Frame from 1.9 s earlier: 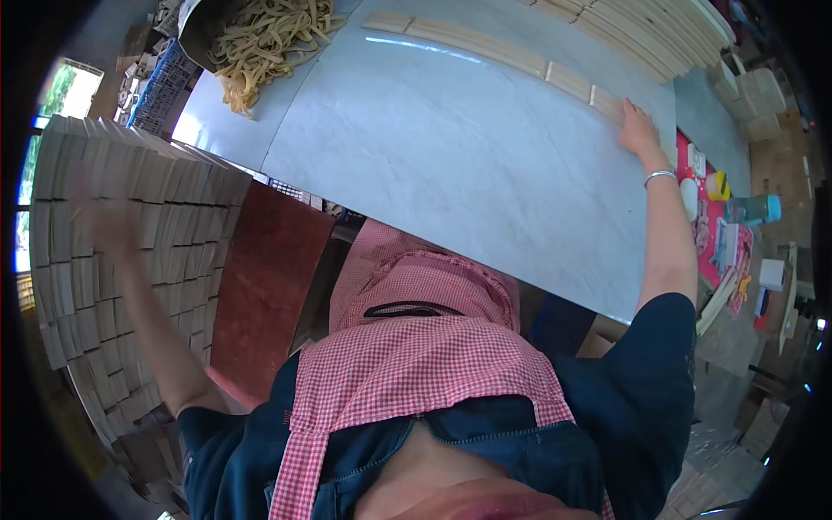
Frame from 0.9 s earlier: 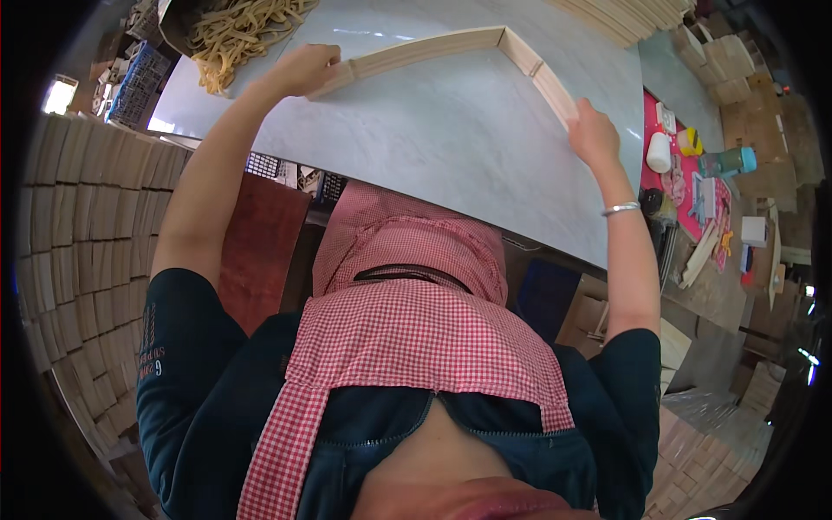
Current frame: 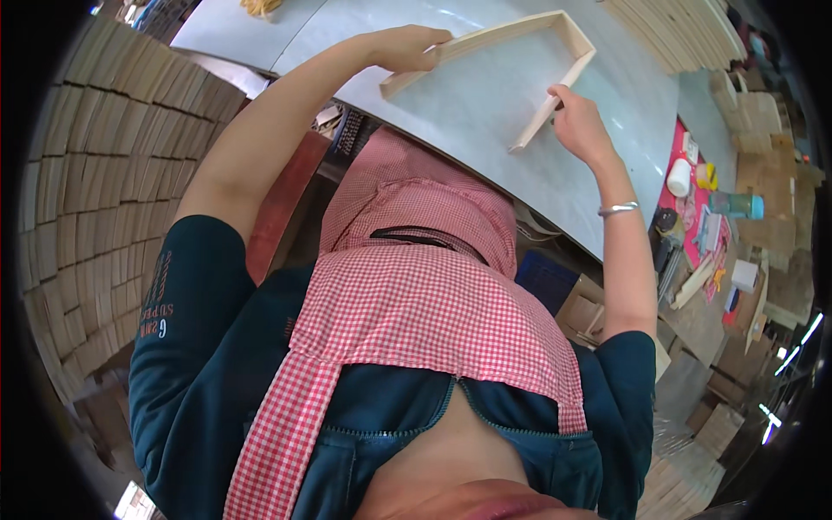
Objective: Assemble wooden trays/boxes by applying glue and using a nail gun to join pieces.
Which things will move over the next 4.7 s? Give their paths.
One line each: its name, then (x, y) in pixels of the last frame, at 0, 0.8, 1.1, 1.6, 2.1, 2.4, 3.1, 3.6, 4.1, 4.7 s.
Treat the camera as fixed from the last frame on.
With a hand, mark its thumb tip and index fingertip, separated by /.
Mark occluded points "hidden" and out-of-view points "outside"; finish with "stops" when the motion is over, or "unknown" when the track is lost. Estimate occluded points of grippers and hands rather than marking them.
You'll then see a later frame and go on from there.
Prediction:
folding wooden tray frame: (501, 71) (504, 87) (506, 87) (503, 89) (501, 83) (504, 79) (493, 79) (486, 75) (481, 85) (483, 88)
left hand: (426, 53)/(445, 46) (444, 47)/(448, 46) (444, 46)/(447, 44) (441, 47)/(446, 46) (424, 92)/(435, 48) (427, 102)/(432, 43) (424, 117)/(430, 46) (421, 119)/(428, 46) (419, 129)/(432, 56) (414, 117)/(426, 46)
right hand: (555, 111)/(549, 97) (480, 110)/(496, 108) unknown

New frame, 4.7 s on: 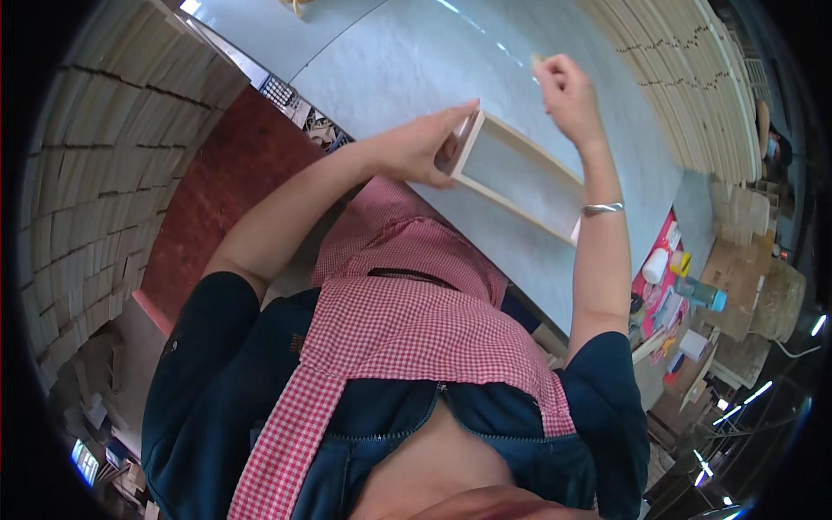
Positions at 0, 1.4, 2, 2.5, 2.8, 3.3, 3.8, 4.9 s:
folding wooden tray frame: (517, 174) (514, 166) (517, 170) (512, 167) (538, 174) (532, 169) (528, 166) (520, 166)
white glue bottle with red nozzle: (655, 265) (655, 265) (655, 265) (655, 265) (655, 265) (655, 265) (655, 265) (683, 264)
small piece of yellowish tape: (536, 62) hidden hidden hidden (619, 223) hidden hidden hidden
left hand: (442, 182)/(474, 107) (429, 168)/(466, 102) (440, 138)/(447, 128) (430, 153)/(444, 128) (465, 140)/(461, 125) (488, 101)/(477, 115) (489, 97)/(478, 110) (381, 153)/(382, 178)
right hand: (541, 74)/(542, 81) (593, 235)/(606, 209) (579, 240)/(585, 215) (584, 242)/(596, 226) (626, 250)/(614, 227) (635, 223)/(604, 227) (616, 221)/(601, 226) (676, 263)/(675, 271)

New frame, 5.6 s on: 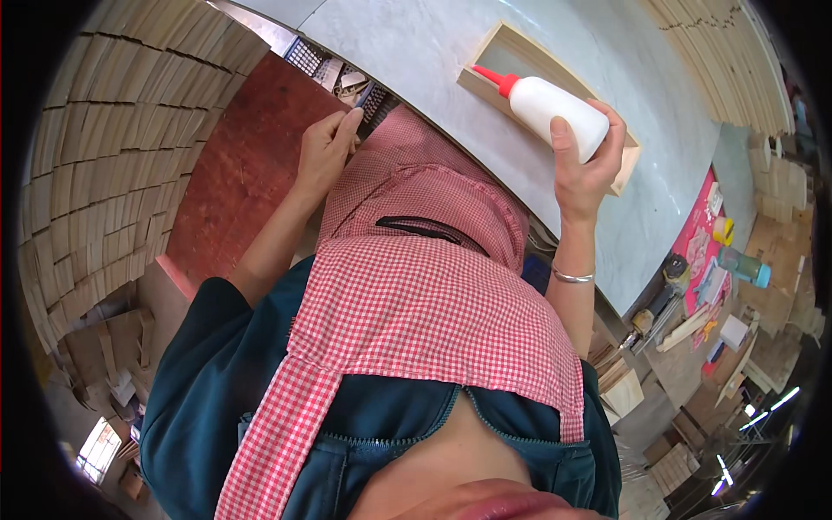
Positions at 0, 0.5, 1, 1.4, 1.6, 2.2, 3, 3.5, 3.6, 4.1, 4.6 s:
white glue bottle with red nozzle: (554, 113) (553, 85) (573, 60) (613, 104) (632, 127) (673, 194) (664, 244) (579, 142) (565, 127) (597, 163) (649, 238)
right hand: (557, 122)/(589, 103) (556, 94)/(590, 84) (568, 65)/(605, 66) (610, 102)/(640, 110) (630, 124)/(655, 135) (670, 188)/(686, 201) (664, 242)/(677, 248) (585, 141)/(601, 134) (566, 122)/(588, 116) (599, 162)/(622, 159) (652, 238)/(662, 239)

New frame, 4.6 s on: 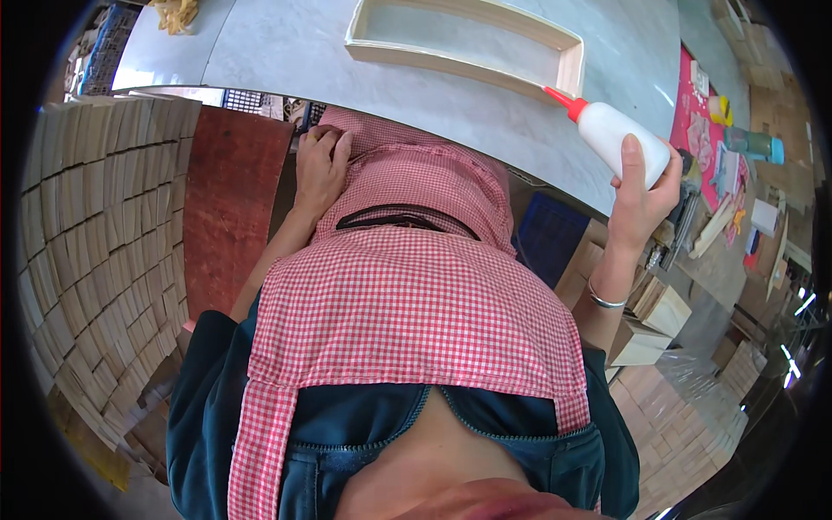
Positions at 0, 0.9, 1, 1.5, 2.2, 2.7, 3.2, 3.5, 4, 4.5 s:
white glue bottle with red nozzle: (619, 140) (640, 94) (631, 77) (552, 11) (701, 115) hidden hidden hidden (698, 111) (698, 111)
thin wooden base panel: hidden hidden hidden hidden hidden hidden (668, 319) (680, 325) (621, 52) (459, 22)
left hand: (349, 139)/(344, 138) (348, 137)/(343, 135) (347, 137)/(344, 135) (345, 139)/(343, 137) (298, 134)/(307, 140) (349, 121)/(347, 91) (272, 124)/(283, 127) (298, 142)/(310, 152) (315, 103)/(306, 91) (363, 48)/(353, 35)
right hand: (632, 138)/(647, 137) (650, 92)/(665, 101) (640, 73)/(655, 84) (563, 5)/(586, 8) (699, 107)/(707, 123) (695, 257)/(702, 271) (665, 294)/(660, 310) (679, 299)/(674, 295) (635, 145)/(658, 87) (554, 74)/(527, 10)

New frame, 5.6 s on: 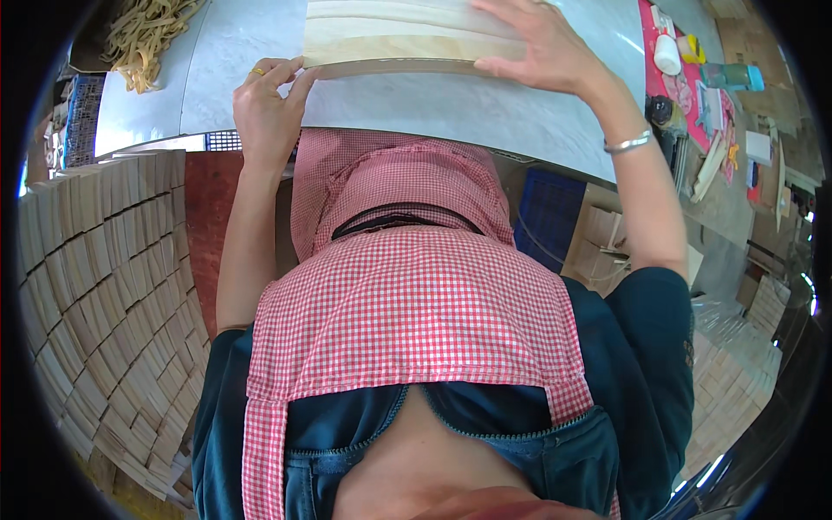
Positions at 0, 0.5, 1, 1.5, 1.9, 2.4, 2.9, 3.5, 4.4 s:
thin wooden base panel: (416, 30) (425, 33) (426, 31) (423, 29) (422, 29) (422, 36) (425, 34) (436, 30) (432, 28)
left hand: (312, 69)/(300, 59) (311, 69)/(300, 58) (311, 72)/(303, 64) (316, 69)/(308, 62) (313, 71)/(304, 63) (295, 80)/(287, 73) (301, 75)/(293, 69) (299, 75)/(291, 69) (492, 57)/(478, 16)
right hand: (490, 68)/(481, 10) (561, 86)/(568, 66) (547, 81)/(552, 77) (384, 71)/(412, 25) (449, 61)/(480, 35) (658, 86)/(674, 81) (684, 107)/(683, 113) (544, 81)/(546, 79) (655, 150)/(675, 152)

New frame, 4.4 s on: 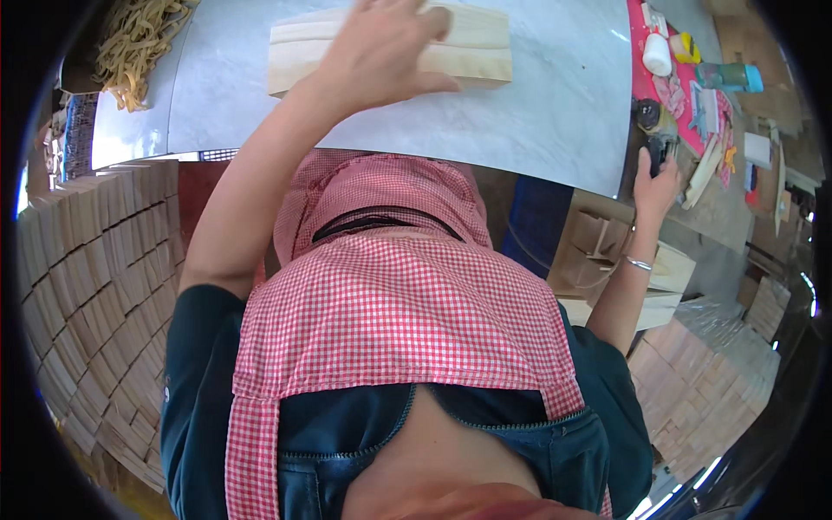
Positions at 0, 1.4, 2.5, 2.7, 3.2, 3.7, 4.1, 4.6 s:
folding wooden tray frame: (390, 81) (403, 84) (461, 82) (459, 82) (449, 79) (457, 76) (366, 29) (427, 31)
thin wooden base panel: (390, 47) (390, 57) (440, 49) (434, 50) (456, 21) (460, 15) (352, 8) outside
yellow pneumatic nail gun: (655, 140) (593, 107) (571, 90) (567, 86) (544, 79) (542, 72) (594, 88) (623, 131)
left hand: (452, 71)/(436, 29) (495, 91)/(482, 65) (386, 89)/(370, 68) (377, 98)/(365, 70) (399, 95)/(398, 49) (417, 86)/(414, 38) (388, 158)/(331, 88) outside
right hand: (643, 155)/(666, 157) (578, 132)/(592, 136) (557, 122)/(573, 117) (554, 123)/(573, 115) (533, 131)/(549, 99) (527, 131)/(547, 100) (568, 149)/(585, 111) (612, 172)/(628, 155)

